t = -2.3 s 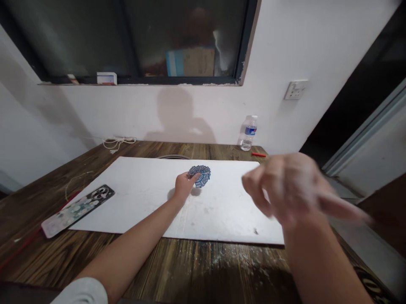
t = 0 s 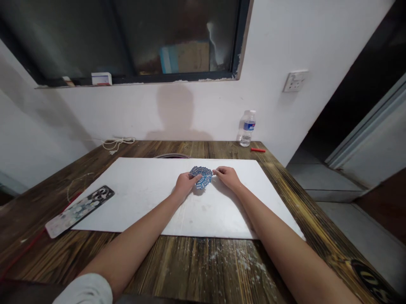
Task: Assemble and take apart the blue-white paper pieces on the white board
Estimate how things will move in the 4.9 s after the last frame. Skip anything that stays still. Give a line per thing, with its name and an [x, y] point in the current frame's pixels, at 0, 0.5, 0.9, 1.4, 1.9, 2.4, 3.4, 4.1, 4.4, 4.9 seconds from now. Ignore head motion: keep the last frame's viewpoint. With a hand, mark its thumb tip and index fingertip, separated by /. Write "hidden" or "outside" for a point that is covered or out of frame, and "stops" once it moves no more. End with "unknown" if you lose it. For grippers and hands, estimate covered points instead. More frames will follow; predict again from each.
fan of blue-white paper pieces: [202, 176] [202, 176] [202, 176] [202, 177] [202, 176] [198, 176] [197, 173] [193, 170] [197, 173] [205, 180]
left hand: [203, 176]/[199, 178] [203, 176]/[200, 178] [203, 176]/[200, 178] [203, 176]/[201, 177] [203, 176]/[200, 177] [203, 177]/[200, 177] [198, 172]/[196, 174] [194, 170]/[192, 173] [199, 172]/[196, 174] [207, 180]/[205, 180]
right hand: [213, 171]/[214, 176] [210, 174]/[211, 175] [209, 174]/[211, 177] [211, 171]/[212, 175] [211, 169]/[212, 174] [204, 176]/[195, 173] [211, 171]/[198, 163] [205, 177]/[191, 174] [215, 173]/[203, 176] [223, 172]/[212, 179]

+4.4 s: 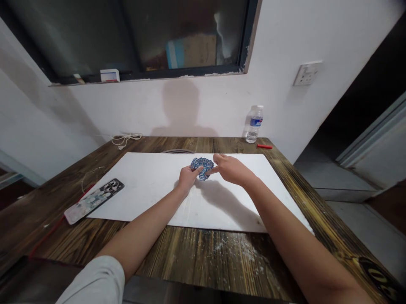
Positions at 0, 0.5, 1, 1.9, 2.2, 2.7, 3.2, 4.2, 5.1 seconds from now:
fan of blue-white paper pieces: [202, 168] [210, 175] [213, 181] [184, 160] [187, 160] [197, 163] stops
blue-white paper piece: hidden hidden hidden hidden hidden hidden hidden [204, 182] [225, 181]
left hand: [204, 167]/[201, 168] [212, 175]/[210, 175] [215, 181]/[211, 183] [185, 159]/[184, 168] [188, 159]/[186, 168] [199, 163]/[196, 165] stops
right hand: [220, 167]/[208, 171] [228, 167]/[217, 174] [215, 168]/[209, 171] [231, 167]/[225, 167] [230, 167]/[223, 167] [208, 172]/[209, 175] [201, 176]/[205, 180] [211, 182]/[207, 183] [226, 180]/[226, 179]

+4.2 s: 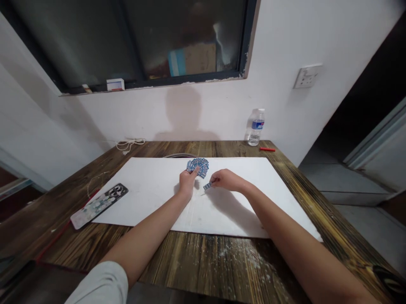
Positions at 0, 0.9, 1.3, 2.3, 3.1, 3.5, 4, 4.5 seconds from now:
blue-white paper piece: [207, 186] [228, 185] stops
right hand: [214, 186]/[210, 187] [229, 184]/[229, 182] [230, 184]/[228, 180] [206, 179]/[207, 174] [207, 173]/[208, 171] [218, 165]/[217, 166] [217, 168]/[217, 171] [227, 164]/[227, 166]

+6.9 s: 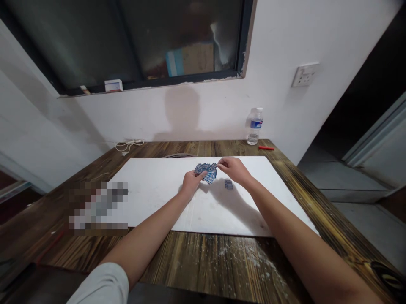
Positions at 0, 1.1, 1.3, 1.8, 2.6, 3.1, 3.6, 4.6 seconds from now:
blue-white paper piece: [214, 166] [234, 183] [233, 185] [232, 186] [232, 186] [232, 186] hidden hidden
blue-white paper piece: hidden hidden hidden hidden hidden [222, 169] [236, 185] [234, 188]
right hand: [218, 165]/[218, 168] [239, 178]/[238, 181] [237, 180]/[236, 181] [232, 179]/[232, 178] [218, 169]/[217, 171] [229, 167]/[228, 170] [243, 183]/[244, 185] [217, 168]/[216, 170]

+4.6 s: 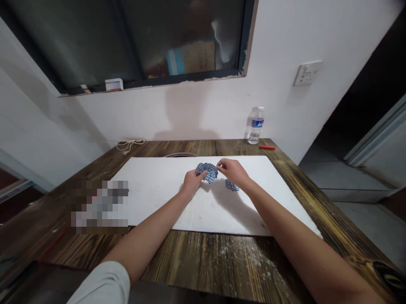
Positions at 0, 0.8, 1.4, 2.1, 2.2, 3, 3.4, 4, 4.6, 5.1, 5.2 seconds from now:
blue-white paper piece: hidden [234, 180] [230, 183] [253, 180] [251, 179] [260, 178] stops
blue-white paper piece: hidden hidden hidden hidden hidden hidden hidden hidden [217, 164] [230, 183] [230, 183]
right hand: [217, 167]/[217, 169] [238, 177]/[238, 180] [234, 192]/[224, 182] [260, 186]/[252, 181] [255, 184]/[250, 180] [258, 185]/[260, 180] [235, 171]/[236, 169] [216, 169]/[217, 171] [220, 162]/[220, 165] [230, 173]/[229, 175] [224, 170]/[224, 171]

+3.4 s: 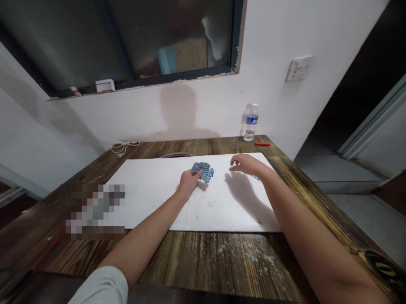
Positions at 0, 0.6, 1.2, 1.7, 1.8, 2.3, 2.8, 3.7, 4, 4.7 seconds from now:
blue-white paper piece: hidden hidden [212, 164] [226, 181] [226, 181] [226, 181] hidden hidden hidden hidden
blue-white paper piece: hidden hidden hidden hidden hidden [215, 161] [226, 181] [226, 181] [226, 181] hidden
blue-white paper piece: hidden hidden hidden hidden hidden hidden hidden [224, 169] [230, 180] hidden
right hand: [231, 170]/[232, 167] [212, 168]/[213, 170] [216, 161]/[215, 164] [226, 172]/[225, 174] [219, 168]/[220, 170] [218, 161]/[220, 164] [219, 169]/[223, 170] [226, 166]/[227, 169] [233, 177]/[234, 179] [209, 168]/[211, 171]

